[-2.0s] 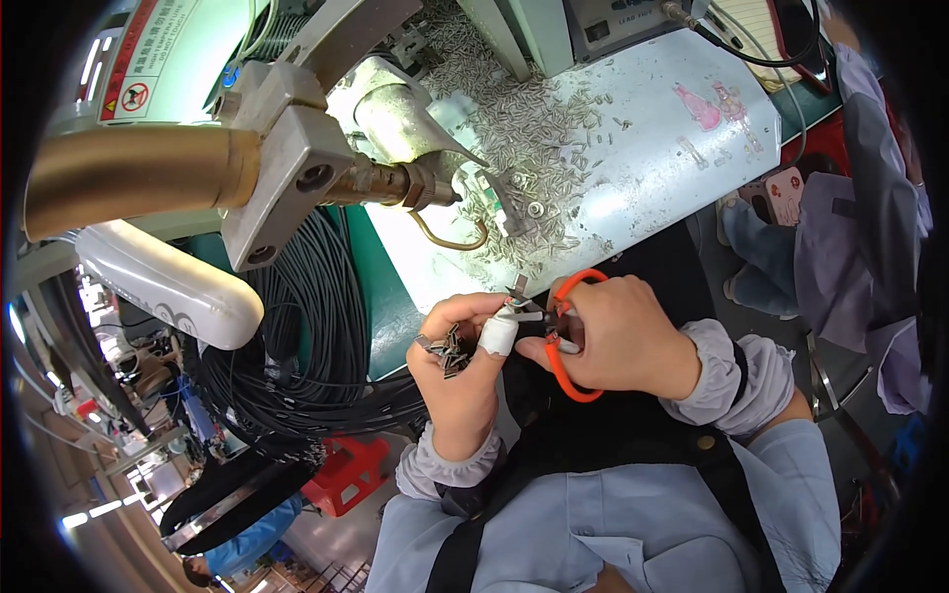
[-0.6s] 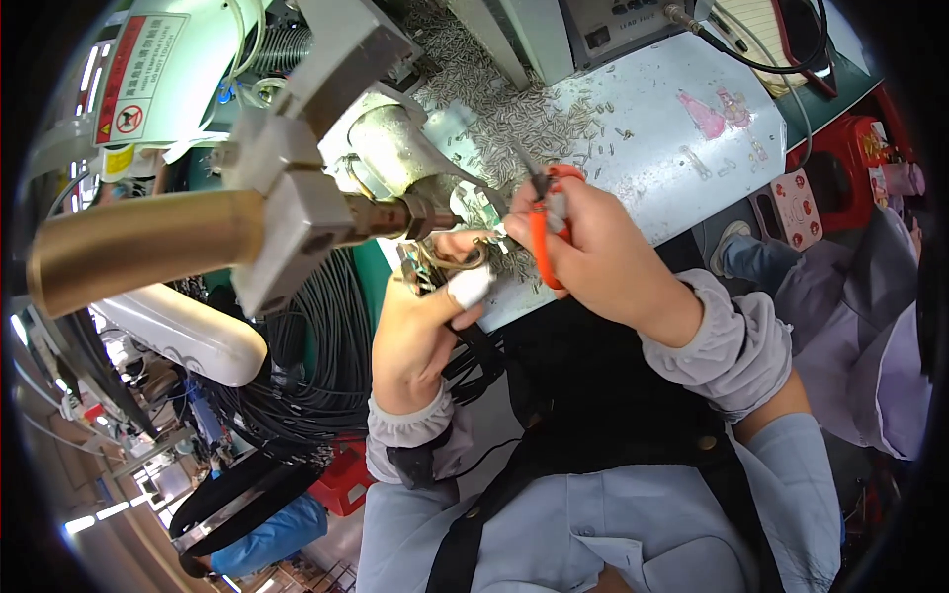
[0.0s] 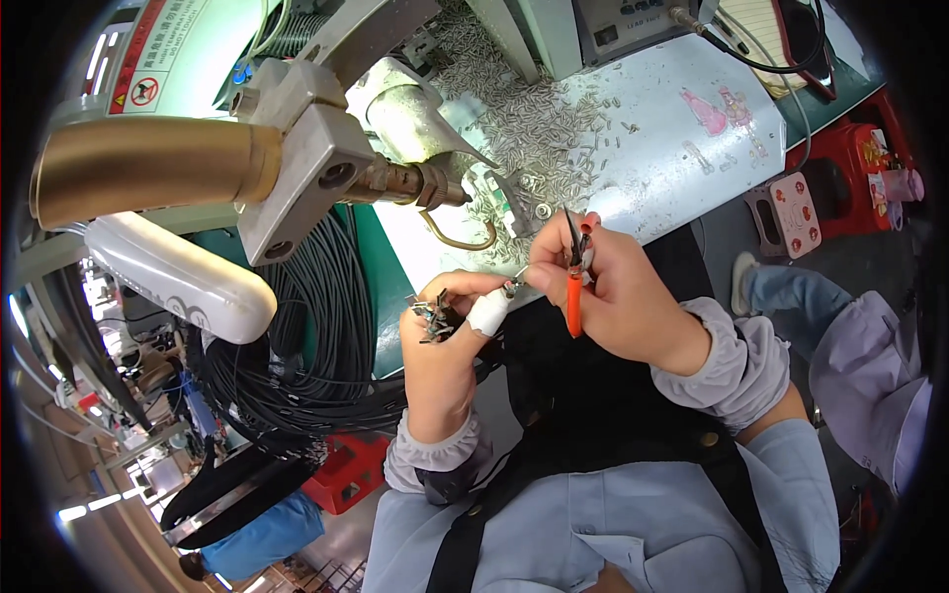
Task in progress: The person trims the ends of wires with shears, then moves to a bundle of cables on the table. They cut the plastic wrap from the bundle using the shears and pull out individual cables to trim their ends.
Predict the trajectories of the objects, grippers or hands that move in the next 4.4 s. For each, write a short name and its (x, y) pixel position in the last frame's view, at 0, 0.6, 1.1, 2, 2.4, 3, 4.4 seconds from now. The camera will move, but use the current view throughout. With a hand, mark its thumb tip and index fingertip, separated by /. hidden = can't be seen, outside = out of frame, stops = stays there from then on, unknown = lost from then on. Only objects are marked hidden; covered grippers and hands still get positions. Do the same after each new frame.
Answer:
orange-handled shears: (575, 270) (522, 182) (518, 186) (563, 241) (523, 178) (516, 185) (614, 233)
bunch of black cables with metal connectors: (440, 316) (430, 241) (457, 243) (436, 281) (434, 244) (447, 238) (456, 323)
left hand: (494, 305)/(494, 276) (467, 222)/(470, 211) (465, 232)/(462, 216) (486, 267)/(483, 249) (474, 223)/(468, 208) (462, 225)/(457, 215) (504, 308)/(507, 269)
right hand: (536, 277)/(551, 278) (511, 196)/(527, 202) (511, 201)/(524, 196) (530, 248)/(544, 251) (499, 192)/(521, 200) (503, 201)/(522, 199) (592, 224)/(595, 197)

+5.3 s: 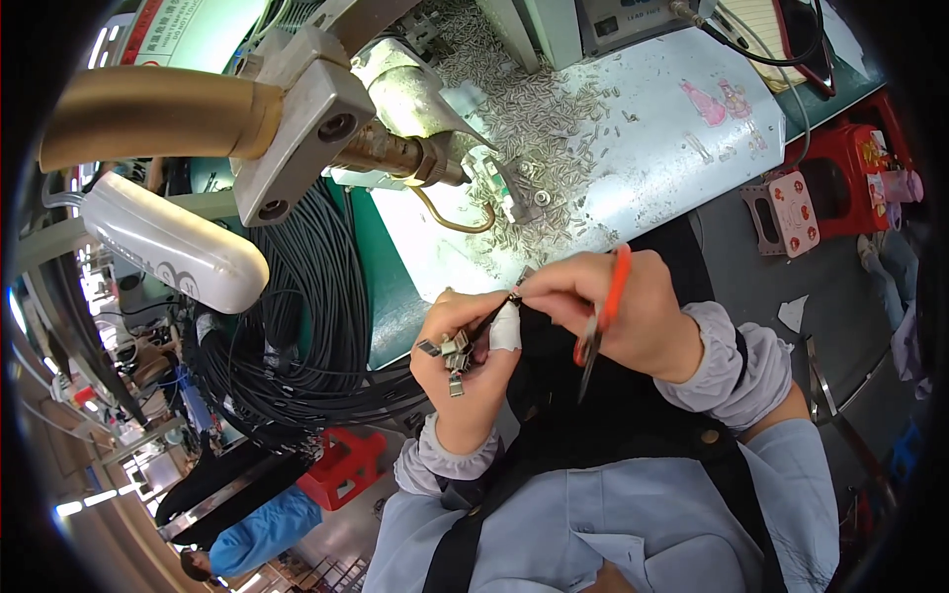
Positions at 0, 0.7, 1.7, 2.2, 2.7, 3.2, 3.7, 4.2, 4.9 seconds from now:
orange-handled shears: (602, 314) (585, 312) (523, 173) (522, 178) (568, 301) (595, 262) (588, 357) (589, 390) (588, 336)
bunch of black cables with metal connectors: (457, 351) (449, 335) (434, 233) (430, 234) (473, 305) (507, 324) (465, 296) (491, 292) (481, 320)
left hand: (513, 314)/(504, 298) (509, 312)/(495, 290) (463, 211)/(465, 203) (460, 220)/(463, 205) (499, 300)/(518, 282) (536, 324)/(541, 294) (505, 302)/(495, 270) (523, 292)/(510, 274) (526, 315)/(514, 276)
right hand: (541, 308)/(533, 282) (549, 324)/(581, 307) (504, 184)/(532, 196) (508, 189)/(523, 189) (560, 242)/(553, 220) (535, 293)/(530, 288) (546, 317)/(523, 306) (541, 342)/(524, 324) (549, 293)/(536, 263)

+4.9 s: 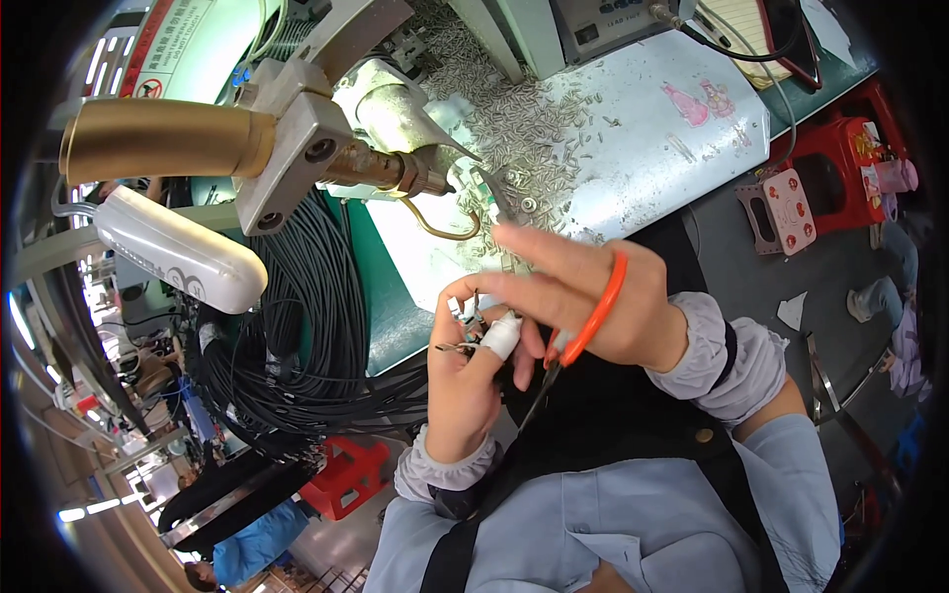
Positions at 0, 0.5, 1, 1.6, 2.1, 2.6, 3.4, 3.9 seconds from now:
orange-handled shears: (574, 338) (585, 348) (569, 322) (540, 196) (508, 191) (553, 210) (573, 351) (581, 312)
bunch of black cables with metal connectors: (472, 326) (459, 340) (448, 351) (420, 240) (437, 254) (415, 267) (478, 333) (482, 362)
left hand: (515, 320)/(503, 283) (513, 326)/(497, 306) (502, 326)/(489, 311) (454, 223)/(453, 212) (447, 223)/(451, 229) (461, 248)/(469, 239) (517, 311)/(515, 284) (517, 320)/(509, 301)
right hand: (536, 297)/(520, 269) (542, 317)/(539, 302) (547, 329)/(573, 319) (505, 205)/(526, 216) (497, 201)/(503, 200) (513, 226)/(524, 226) (562, 299)/(539, 284) (536, 296)/(537, 288)

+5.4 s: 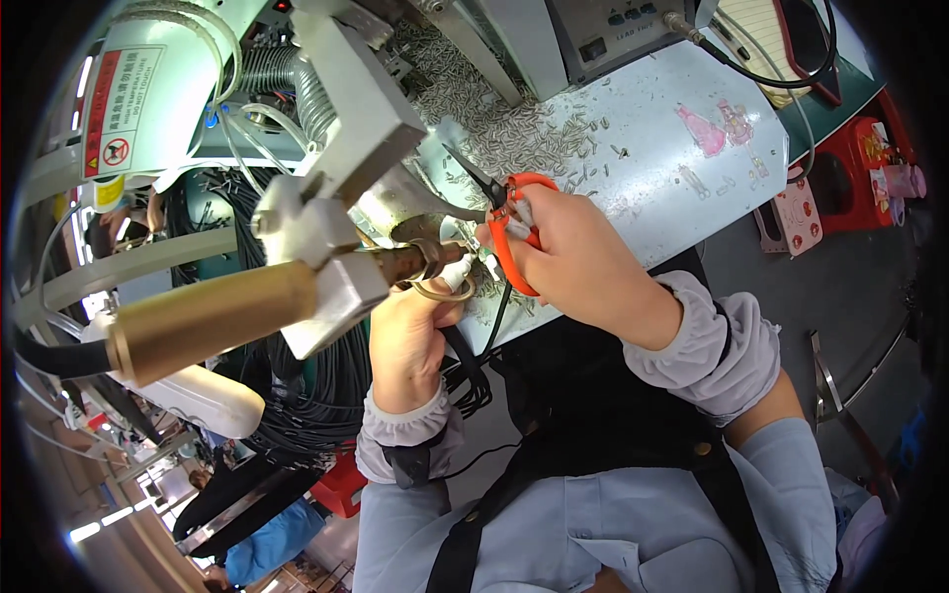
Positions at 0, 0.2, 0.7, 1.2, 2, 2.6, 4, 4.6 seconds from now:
orange-handled shears: (507, 213) (507, 214) (566, 257) (563, 291) (580, 323) (573, 349) (567, 265) (509, 222)
bunch of black cables with metal connectors: (430, 282) (437, 283) (428, 310) (473, 358) (456, 383) (457, 396) (413, 282) (438, 286)
left hand: (453, 263)/(460, 251) (444, 264)/(455, 250) (474, 307)/(481, 274) (510, 351)/(521, 330) (507, 347)/(491, 329) (504, 361)/(484, 347) (457, 267)/(458, 251) (444, 264)/(449, 250)
right hand: (489, 232)/(512, 234) (496, 230)/(511, 230) (529, 252)/(550, 250) (533, 326)/(529, 298) (536, 333)/(538, 314) (536, 363)/(565, 322) (528, 291)/(546, 292) (493, 232)/(514, 239)

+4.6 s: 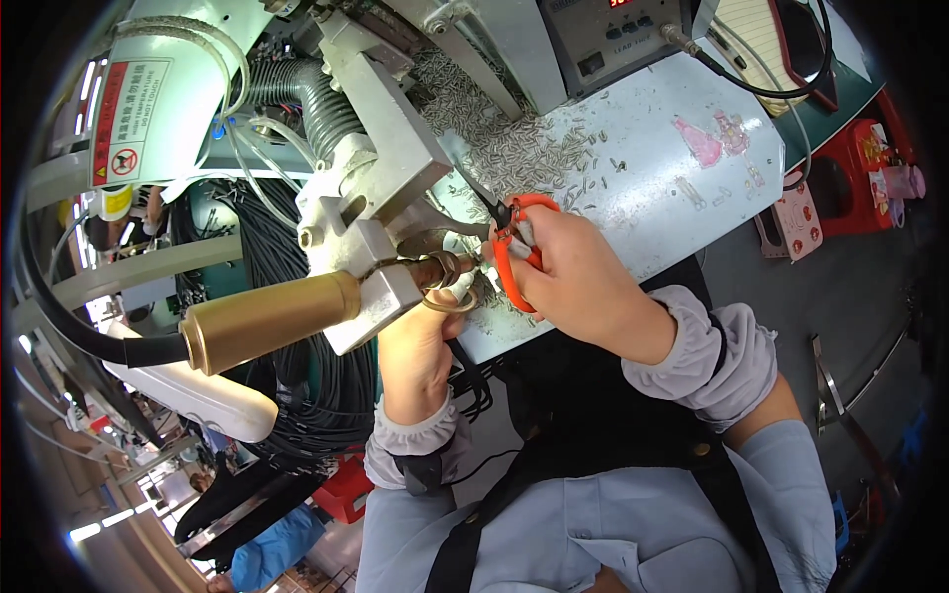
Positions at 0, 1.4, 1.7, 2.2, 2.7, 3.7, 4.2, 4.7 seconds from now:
orange-handled shears: (512, 234) (577, 340) (591, 373) (570, 349) (565, 365) (504, 228) (555, 254) (549, 295)
bunch of black cables with metal connectors: (442, 296) (468, 373) (464, 381) (489, 397) (461, 396) (440, 300) (428, 311) (481, 368)
left hand: (448, 275)/(453, 261) (502, 370)/(505, 341) (506, 365)/(499, 344) (519, 358)/(506, 340) (508, 364)/(491, 347) (447, 277)/(445, 258) (460, 306)/(469, 282) (512, 352)/(515, 324)
right hand: (496, 244)/(516, 251) (559, 343)/(534, 323) (549, 351)/(531, 347) (545, 338)/(546, 328) (540, 384)/(583, 365) (497, 243)/(516, 247) (529, 265)/(539, 258) (530, 327)/(524, 298)

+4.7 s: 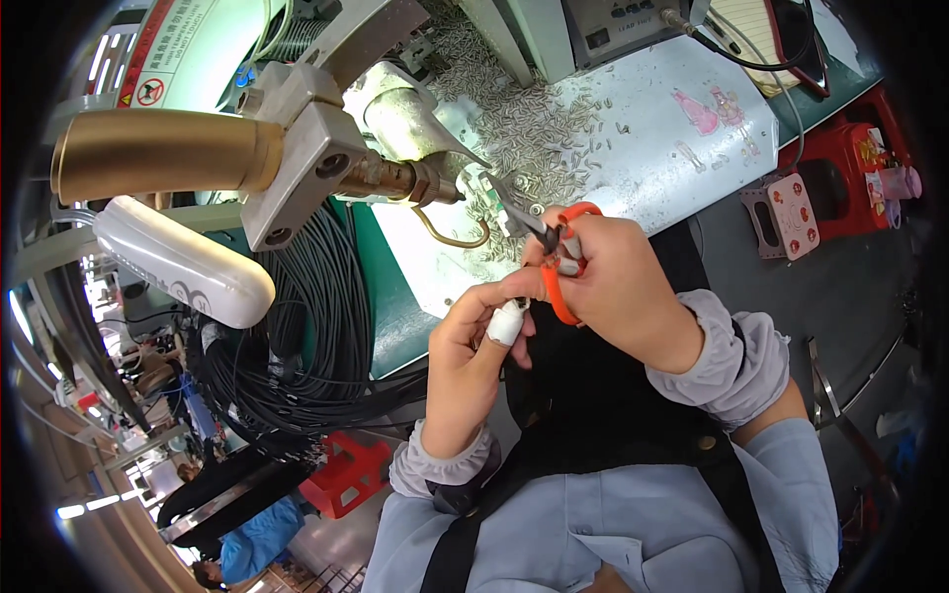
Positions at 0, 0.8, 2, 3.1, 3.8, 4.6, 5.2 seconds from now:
orange-handled shears: (556, 252) (574, 315) (533, 197) (568, 216) (569, 346) (591, 305) (584, 299)
bunch of black cables with metal connectors: (485, 326) (494, 355) (445, 243) (460, 302) (482, 325) (486, 336) (472, 282)
left hand: (517, 309)/(521, 282) (521, 323)/(509, 304) (462, 228)/(464, 213) (454, 246)/(467, 235) (495, 326)/(502, 301) (512, 321)/(493, 305) (484, 276)/(478, 264)
right hand: (536, 284)/(531, 254) (542, 305)/(542, 287) (514, 207)/(540, 223) (533, 222)/(551, 228) (537, 302)/(526, 282) (530, 304)/(539, 281) (545, 306)/(577, 306)

